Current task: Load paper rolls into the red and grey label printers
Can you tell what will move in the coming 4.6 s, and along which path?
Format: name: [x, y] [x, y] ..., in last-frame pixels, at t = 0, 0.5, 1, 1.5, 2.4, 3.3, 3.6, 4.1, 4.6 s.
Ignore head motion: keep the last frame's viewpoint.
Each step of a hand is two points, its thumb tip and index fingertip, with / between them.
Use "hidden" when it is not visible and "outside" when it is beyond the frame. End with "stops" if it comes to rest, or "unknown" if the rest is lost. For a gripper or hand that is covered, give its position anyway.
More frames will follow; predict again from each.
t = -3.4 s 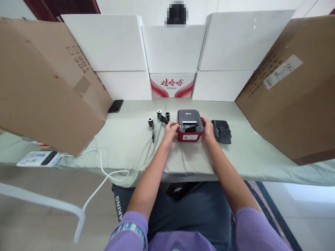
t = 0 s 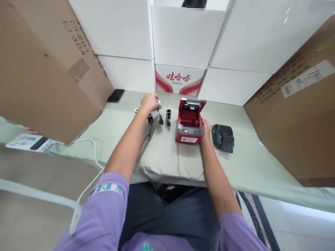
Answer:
white paper roll with black tail: [158, 105] [191, 112] [191, 121] [191, 123] hidden hidden hidden hidden hidden
left hand: [159, 108]/[160, 102] [186, 116]/[185, 110] [188, 122]/[188, 119] [190, 120]/[189, 126] [189, 139]/[195, 137] [189, 128]/[188, 122] [188, 130]/[186, 121] [190, 134]/[185, 120] [188, 135]/[184, 124]
right hand: [202, 119]/[199, 118] [202, 117]/[199, 119] [202, 119]/[199, 119] [202, 117]/[199, 119] [201, 122]/[201, 113] [200, 123]/[197, 113] [200, 124]/[197, 113] [201, 124]/[197, 125] [199, 125]/[198, 125]

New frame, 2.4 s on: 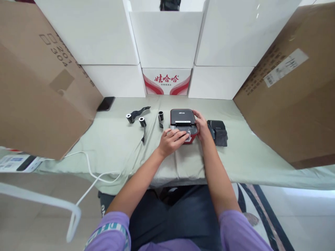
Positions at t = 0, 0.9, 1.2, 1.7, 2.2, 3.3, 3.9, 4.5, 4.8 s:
left hand: [183, 138]/[189, 136] [182, 127]/[180, 121] [181, 129]/[178, 120] [183, 133]/[178, 120] [181, 134]/[176, 124] [173, 124]/[172, 117] [174, 121]/[178, 123] [183, 121]/[182, 128] [184, 123]/[183, 128]
right hand: [193, 119]/[192, 111] [192, 121]/[188, 112] [192, 122]/[188, 112] [193, 121]/[189, 123] [191, 123]/[190, 123] [192, 113]/[190, 108] [195, 107]/[191, 110] stops

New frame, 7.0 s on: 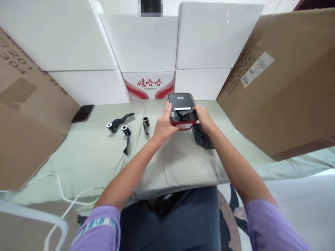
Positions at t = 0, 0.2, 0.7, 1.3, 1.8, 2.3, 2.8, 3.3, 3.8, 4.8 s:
red label printer: [182, 111] [192, 104] [193, 110] stops
grey label printer: [202, 136] [202, 136] [202, 136] [173, 139] [170, 140] [169, 140] [168, 139] [169, 136] [168, 137] [165, 127]
white paper roll with black tail: hidden hidden hidden hidden hidden hidden hidden [170, 133] [169, 131] [133, 123]
left hand: [182, 127]/[172, 101] [193, 117]/[183, 96] [192, 134]/[188, 119] [169, 150]/[167, 133] [166, 153]/[163, 134] [166, 152]/[163, 135] [166, 152]/[164, 135] [166, 152]/[164, 135] [167, 152]/[163, 134] [169, 150]/[166, 137]
right hand: [193, 109]/[188, 110] [201, 100]/[199, 102] [212, 118]/[208, 119] [180, 128]/[178, 124] [180, 131]/[179, 127] [181, 132]/[181, 127] [176, 131]/[177, 122] [174, 121]/[174, 116] [169, 133]/[172, 128] [120, 117]/[121, 115]

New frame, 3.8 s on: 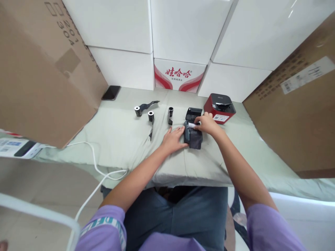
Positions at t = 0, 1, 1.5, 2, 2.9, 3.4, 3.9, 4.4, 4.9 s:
grey label printer: [193, 130] [192, 120] [193, 122] [194, 134] [193, 128] [193, 129] [193, 132] stops
black paper roll with loose tail: [138, 111] [138, 111] [136, 104] [193, 108] [193, 122] [193, 125] [193, 128] hidden hidden
white paper roll with black tail: [192, 125] [160, 110] stops
right hand: [191, 127]/[195, 123] [149, 103]/[149, 101] [137, 102]/[138, 100] [196, 108]/[192, 111] [197, 122]/[197, 120] [196, 124]/[196, 122] [197, 119]/[196, 117] [195, 125]/[195, 119] [194, 126]/[196, 118]

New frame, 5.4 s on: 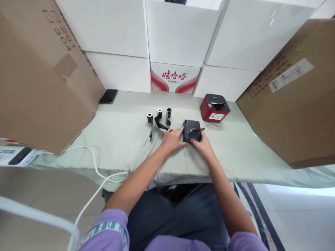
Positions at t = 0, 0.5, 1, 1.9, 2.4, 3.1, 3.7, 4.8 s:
red label printer: [215, 108] [215, 108] [215, 108] [206, 107] [192, 125] [194, 124] [194, 122] [195, 118]
grey label printer: [192, 131] [209, 133] [228, 135] stops
white paper roll with black tail: hidden hidden hidden hidden hidden hidden [192, 122] [150, 101]
left hand: [186, 143]/[184, 127] [186, 143]/[184, 127] [185, 137]/[183, 126] [198, 107]/[197, 107] [181, 124]/[182, 122] [184, 123]/[183, 115] [183, 122]/[183, 116] [185, 124]/[187, 123]

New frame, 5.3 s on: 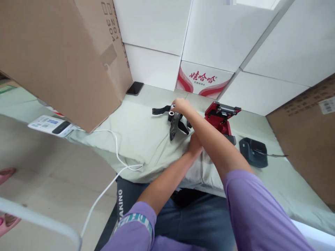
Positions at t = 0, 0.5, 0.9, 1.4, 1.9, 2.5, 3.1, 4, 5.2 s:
black paper roll with loose tail: [171, 116] [173, 115] [248, 108] [246, 133] [241, 128] [219, 123] [215, 126] hidden hidden
right hand: [173, 109]/[173, 105] [173, 116]/[170, 112] [244, 111]/[236, 110] [246, 131]/[247, 127] [241, 131]/[234, 125] [216, 122]/[217, 122] [212, 122]/[213, 124] [228, 121]/[224, 122] [225, 129]/[222, 125]

